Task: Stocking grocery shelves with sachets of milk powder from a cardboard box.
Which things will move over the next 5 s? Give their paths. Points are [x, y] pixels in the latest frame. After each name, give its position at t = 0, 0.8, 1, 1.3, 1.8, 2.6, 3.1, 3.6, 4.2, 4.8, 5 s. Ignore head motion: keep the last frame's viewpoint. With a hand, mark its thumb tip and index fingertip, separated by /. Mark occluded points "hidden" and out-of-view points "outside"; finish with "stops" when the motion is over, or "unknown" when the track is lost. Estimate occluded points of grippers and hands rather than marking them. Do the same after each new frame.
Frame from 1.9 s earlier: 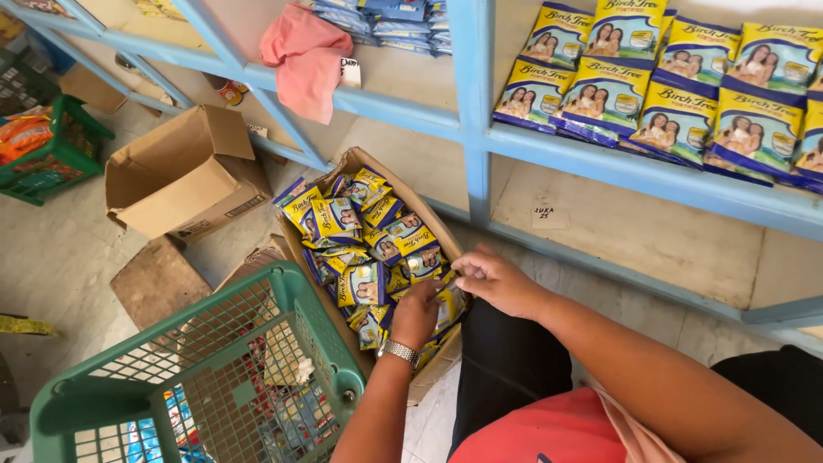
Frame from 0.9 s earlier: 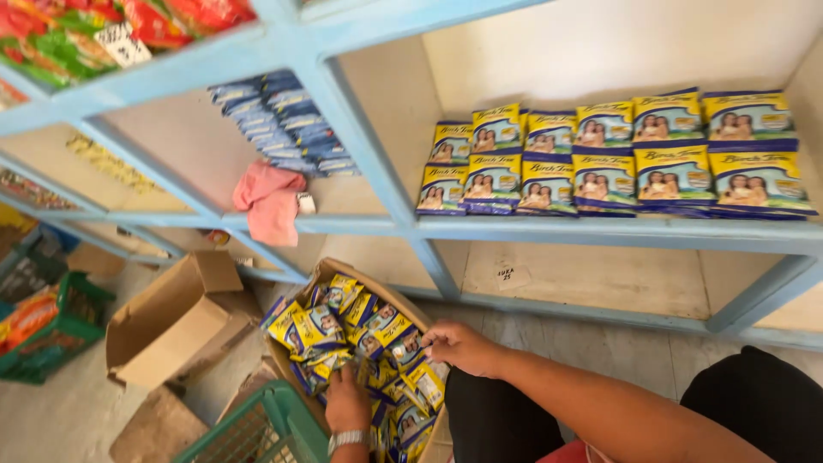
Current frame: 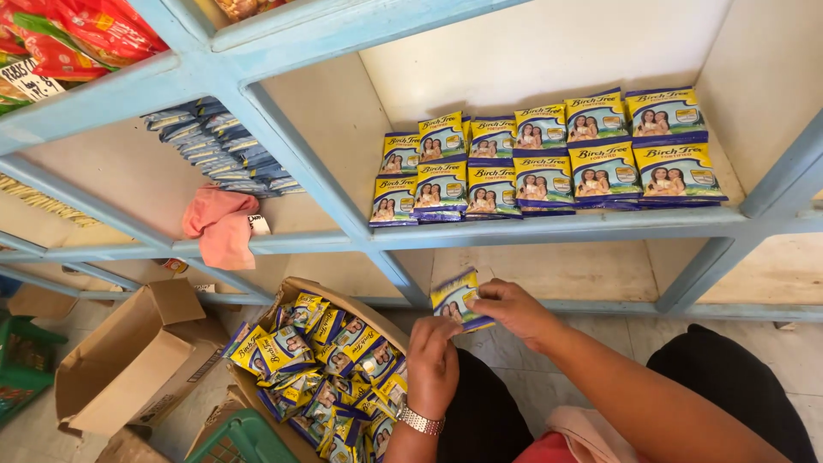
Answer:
yellow Birch Tree twin sachet: [459, 304] [484, 317] [485, 328] [489, 317] [476, 292] [415, 199] [389, 171] [398, 169] [395, 180] [381, 184] [381, 184]
left hand: [445, 339]/[454, 328] [469, 330]/[474, 320] [472, 329]/[476, 323] [475, 331]/[479, 324] [461, 341]/[457, 323] [408, 255]/[397, 247] [390, 226]/[377, 227] [394, 225]/[373, 218] [401, 226]/[393, 207] [358, 341]/[357, 328] [301, 395]/[299, 387]
right hand: [472, 303]/[469, 303] [492, 306]/[481, 275] [495, 293]/[480, 296] [506, 275]/[493, 276] [497, 254]/[497, 263] [434, 154]/[434, 156] [410, 128]/[409, 130] [422, 132]/[423, 135] [392, 180]/[394, 166] [419, 159]/[414, 150] [411, 176]/[411, 162]

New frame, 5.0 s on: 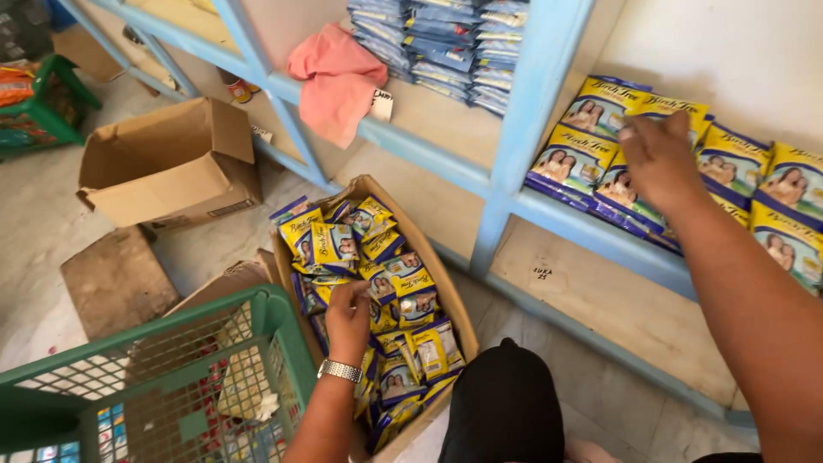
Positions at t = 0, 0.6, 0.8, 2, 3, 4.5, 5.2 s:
yellow Birch Tree twin sachet: hidden [396, 275] [396, 269] [631, 347] [674, 394] [724, 341] [768, 158]
left hand: [364, 294]/[365, 286] [394, 296]/[401, 281] [390, 289]/[397, 278] [582, 330]/[591, 327] [625, 388]/[645, 358] [633, 359]/[636, 349] [664, 218]/[658, 208]
right hand: [617, 143]/[623, 126] [541, 349]/[533, 332] [547, 352]/[538, 335] unknown

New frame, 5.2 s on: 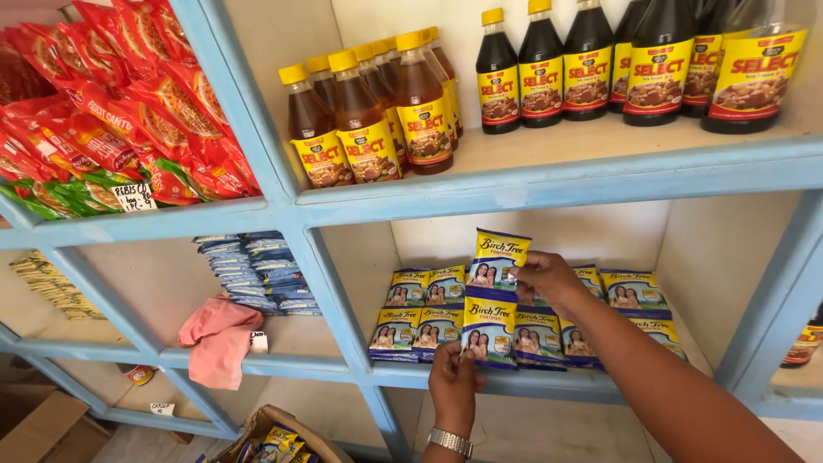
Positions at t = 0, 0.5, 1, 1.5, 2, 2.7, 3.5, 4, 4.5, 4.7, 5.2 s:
yellow Birch Tree twin sachet: hidden hidden hidden hidden hidden hidden outside outside outside outside [533, 403]
left hand: [470, 353]/[465, 347] [475, 336]/[467, 327] [482, 336]/[479, 321] outside/[361, 453] outside outside outside outside/[344, 462] outside/[436, 452] [452, 444]/[454, 444] [516, 461]/[516, 443]
right hand: [512, 271]/[508, 271] [506, 275]/[506, 277] [470, 308]/[478, 279] [475, 317]/[477, 309] outside outside outside outside outside/[450, 460] outside/[470, 453] [558, 379]/[553, 370]

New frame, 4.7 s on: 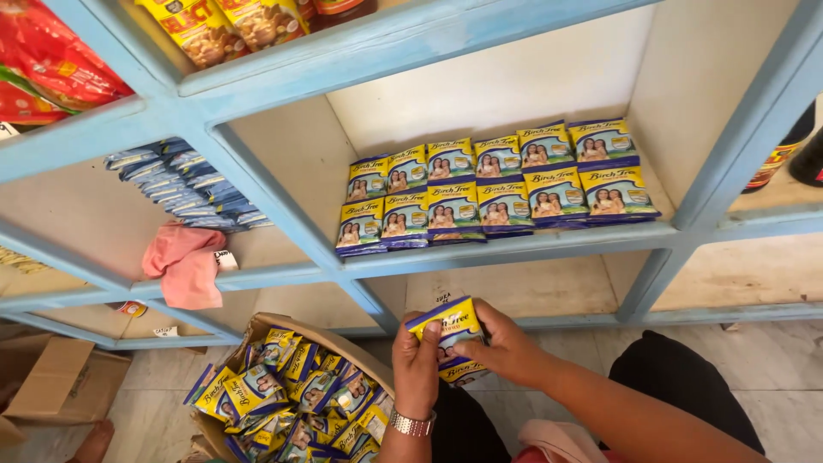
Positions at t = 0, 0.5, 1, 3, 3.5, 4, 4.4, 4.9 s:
yellow Birch Tree twin sachet: [451, 342] [510, 271] [504, 172] [497, 174] stops
left hand: [435, 324]/[438, 322] [498, 325]/[497, 310] [487, 234]/[476, 217] [316, 406]/[316, 398] [345, 402]/[336, 381] [374, 415]/[378, 405] [379, 420]/[382, 411] [373, 421]/[374, 416]
right hand: [456, 342]/[453, 330] [534, 246]/[528, 237] [523, 149]/[523, 151] unknown

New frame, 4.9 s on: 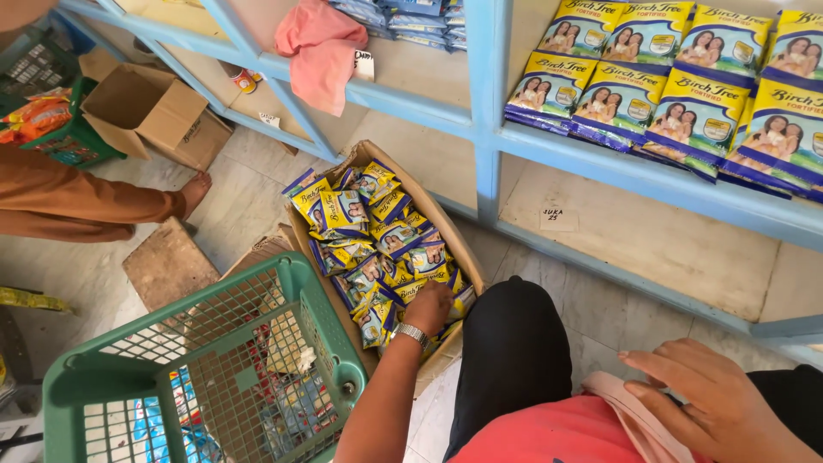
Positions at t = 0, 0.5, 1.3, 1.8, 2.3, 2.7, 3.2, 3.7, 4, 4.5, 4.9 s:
yellow Birch Tree twin sachet: hidden [426, 253] [449, 287] [512, 263] [673, 305] [755, 286] [797, 297] outside outside outside outside
left hand: [448, 298]/[449, 294] [398, 245]/[396, 241] [437, 285]/[444, 276] [467, 284]/[486, 271] [627, 291]/[665, 289] [675, 317]/[687, 280] [685, 312]/[694, 306] [754, 264]/[748, 270] outside outside outside/[821, 213]
right hand: [640, 397]/[630, 359] [618, 376]/[606, 341] [609, 376]/[594, 342] [548, 307]/[554, 253] [693, 299]/[658, 288] [784, 288]/[768, 268] outside outside outside outside outside

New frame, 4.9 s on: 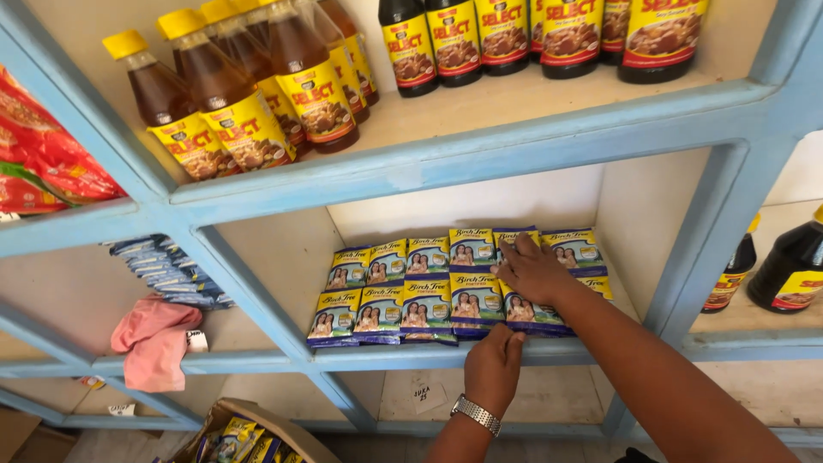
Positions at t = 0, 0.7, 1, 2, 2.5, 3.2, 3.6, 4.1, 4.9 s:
yellow Birch Tree twin sachet: hidden hidden hidden hidden outside outside [442, 437] [486, 421] [568, 267]
left hand: [519, 335]/[510, 348] [410, 458]/outside outside outside outside [380, 458]/[386, 449] [414, 447]/[415, 424] [469, 445]/[474, 431] [549, 317]/[542, 291]
right hand: [496, 271]/[505, 242] [495, 295]/[500, 259] [424, 412]/[411, 372] outside outside [407, 432]/[401, 449] [456, 442]/[444, 427] [497, 378]/[487, 366] [582, 224]/[573, 224]

